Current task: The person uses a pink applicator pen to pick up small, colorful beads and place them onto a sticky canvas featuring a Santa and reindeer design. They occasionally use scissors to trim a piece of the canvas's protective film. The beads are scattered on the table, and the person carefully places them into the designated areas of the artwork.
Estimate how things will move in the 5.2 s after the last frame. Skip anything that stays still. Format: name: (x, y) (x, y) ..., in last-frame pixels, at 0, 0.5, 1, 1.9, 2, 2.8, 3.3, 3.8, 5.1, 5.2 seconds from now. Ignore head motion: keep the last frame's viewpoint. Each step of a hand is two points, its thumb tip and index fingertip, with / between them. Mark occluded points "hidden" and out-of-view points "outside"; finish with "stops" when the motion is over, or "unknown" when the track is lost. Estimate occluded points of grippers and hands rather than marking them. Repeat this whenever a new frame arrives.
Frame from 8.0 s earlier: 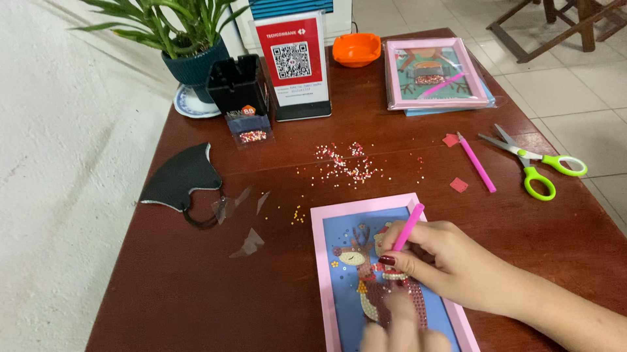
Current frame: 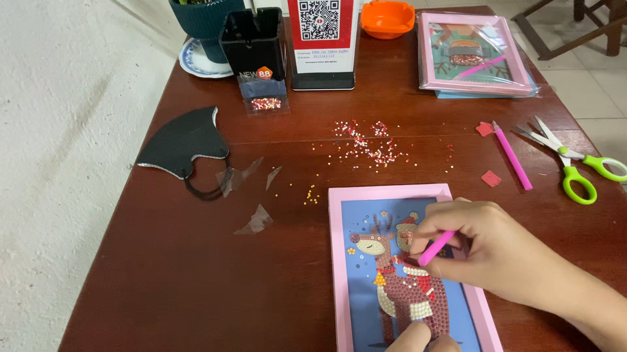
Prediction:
pink applicator pen: (434, 248) (441, 207) (567, 113) (534, 144) (523, 144) (519, 149) (554, 179) (554, 289) (583, 257) (604, 209)
small red wax square: (491, 179) (491, 179) (491, 179) (491, 179) (491, 179) (491, 185) (475, 232) (440, 276) (457, 258) (481, 198)
right hand: (415, 258)/(417, 263) (427, 229)/(424, 215) (533, 140)/(520, 142) (497, 161)/(504, 178) (491, 159)/(504, 174) (490, 169)/(499, 180) (502, 194)/(499, 211) (476, 298)/(477, 281) (487, 249)/(535, 238) (504, 205)/(559, 197)

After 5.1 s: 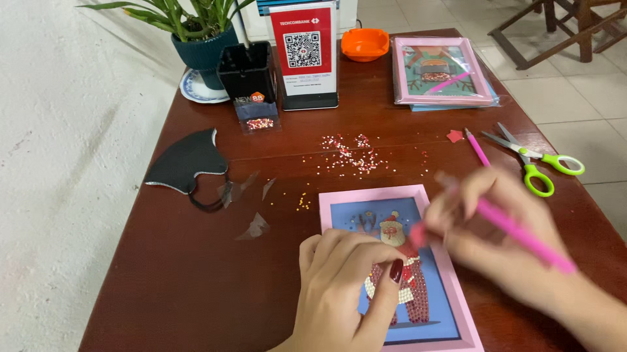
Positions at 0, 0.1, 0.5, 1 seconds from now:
pink applicator pen: (507, 225) (526, 189) (524, 159) (519, 122)
small red wax square: (417, 236) (436, 188) (466, 176) (466, 176)
left hand: (390, 269)/(400, 264) (394, 280)/(407, 273) (409, 304)/(419, 310) (440, 342)/outside
right hand: (440, 227)/(474, 214) (456, 193)/(494, 182) (477, 174)/(508, 158) (512, 126)/(515, 130)

